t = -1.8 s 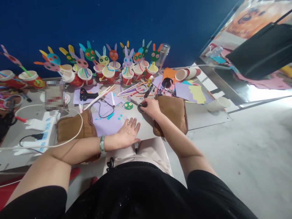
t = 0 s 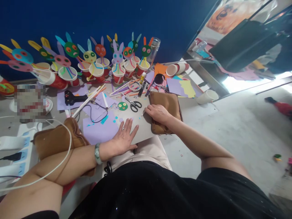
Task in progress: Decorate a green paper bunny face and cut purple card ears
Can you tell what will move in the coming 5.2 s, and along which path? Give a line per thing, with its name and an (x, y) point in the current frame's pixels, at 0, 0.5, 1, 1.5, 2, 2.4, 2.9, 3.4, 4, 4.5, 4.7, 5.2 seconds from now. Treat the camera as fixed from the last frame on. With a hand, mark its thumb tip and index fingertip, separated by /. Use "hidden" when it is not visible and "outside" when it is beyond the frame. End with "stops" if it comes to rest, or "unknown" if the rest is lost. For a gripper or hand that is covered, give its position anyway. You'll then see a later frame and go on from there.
clear ballpoint pen: hidden hidden hidden hidden hidden hidden hidden (158, 121) (139, 131) stops
left hand: (135, 146)/(137, 126) (134, 146)/(137, 126) (135, 147)/(137, 126) (134, 146)/(137, 125) (135, 146)/(137, 126) (135, 146)/(137, 125) (135, 146)/(138, 125) (136, 150)/(142, 133) (133, 140)/(132, 124) (134, 144)/(132, 125) (134, 144)/(133, 127) (134, 145)/(134, 128)
right hand: (148, 111)/(146, 112) (148, 94)/(147, 93) (153, 98)/(151, 94) (169, 96)/(168, 90) (157, 95)/(157, 90) (152, 86)/(152, 86) (154, 78)/(157, 81) (147, 117)/(148, 115) (135, 126)/(128, 122) (133, 129)/(128, 128) (134, 129)/(129, 126) (134, 129)/(128, 126)

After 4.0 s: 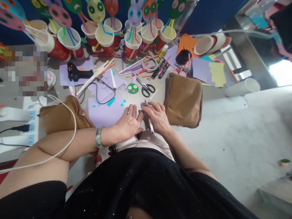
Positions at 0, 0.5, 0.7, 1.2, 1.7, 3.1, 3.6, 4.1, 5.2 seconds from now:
clear ballpoint pen: (150, 119) (148, 121) (150, 121) (149, 120) (148, 118) (162, 87) (160, 90) (159, 93) (159, 93)
right hand: (144, 113)/(137, 108) (142, 116)/(136, 114) (143, 115)/(137, 112) (143, 116)/(137, 111) (144, 114)/(138, 111) (162, 93)/(157, 90) (155, 90)/(152, 89) (130, 92)/(125, 90) (110, 87)/(107, 88)

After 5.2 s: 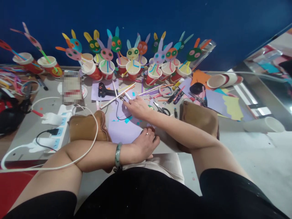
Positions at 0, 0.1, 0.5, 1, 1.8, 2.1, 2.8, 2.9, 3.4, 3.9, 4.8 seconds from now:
brown fabric pouch: (199, 123) (199, 123) (199, 123) (199, 123) (199, 123) (199, 123) (199, 123) (203, 132) (218, 132) (215, 134) (204, 127)
cut purple card sheet: (216, 102) (216, 102) (216, 102) (216, 102) (216, 102) (215, 98) (222, 87) (221, 91) stops
right hand: (129, 106)/(126, 105) (132, 108)/(129, 108) (161, 107)/(159, 108) (174, 104)/(167, 97) (190, 104)/(197, 94) (216, 108)/(214, 105) (209, 103)/(219, 98) (188, 112)/(199, 107) (226, 124)/(236, 121) (214, 121)/(213, 117) (176, 102)/(172, 101)

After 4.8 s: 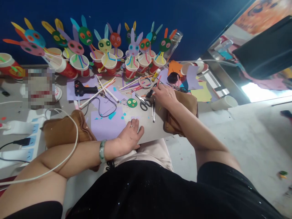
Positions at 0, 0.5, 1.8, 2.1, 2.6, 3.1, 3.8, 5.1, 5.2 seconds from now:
clear ballpoint pen: (154, 111) (154, 111) (154, 111) (154, 111) (154, 111) (154, 111) (149, 121) (156, 120) (155, 120)
thick black marker: (151, 92) (154, 97) (155, 117) (160, 108) (166, 97) (157, 94) stops
right hand: (155, 93)/(152, 92) (156, 99)/(155, 98) (149, 116)/(150, 110) (157, 109)/(159, 104) (170, 96)/(165, 92) (155, 111)/(154, 105) (142, 121)/(147, 115) (143, 119)/(144, 120) (143, 119)/(144, 120)

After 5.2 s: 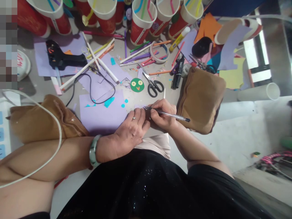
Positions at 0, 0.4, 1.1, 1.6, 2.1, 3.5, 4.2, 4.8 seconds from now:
right hand: (150, 109)/(151, 110) (150, 109)/(150, 110) (149, 109)/(150, 111) (149, 108)/(150, 110) (150, 109)/(151, 111) (151, 108)/(153, 110) (151, 108)/(153, 110) (157, 105)/(159, 105)

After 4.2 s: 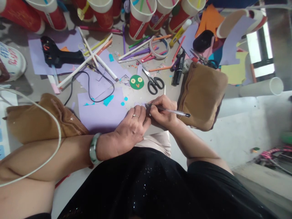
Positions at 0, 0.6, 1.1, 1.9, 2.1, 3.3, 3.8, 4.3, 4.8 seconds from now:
clear ballpoint pen: (170, 111) (179, 111) (175, 105) (171, 114) (166, 114) (165, 111) stops
right hand: (152, 105)/(153, 107) (158, 102)/(159, 102) (155, 98)/(157, 99) (152, 110)/(154, 110) (149, 109)/(151, 110) (147, 107)/(149, 109) (147, 106)/(149, 108) stops

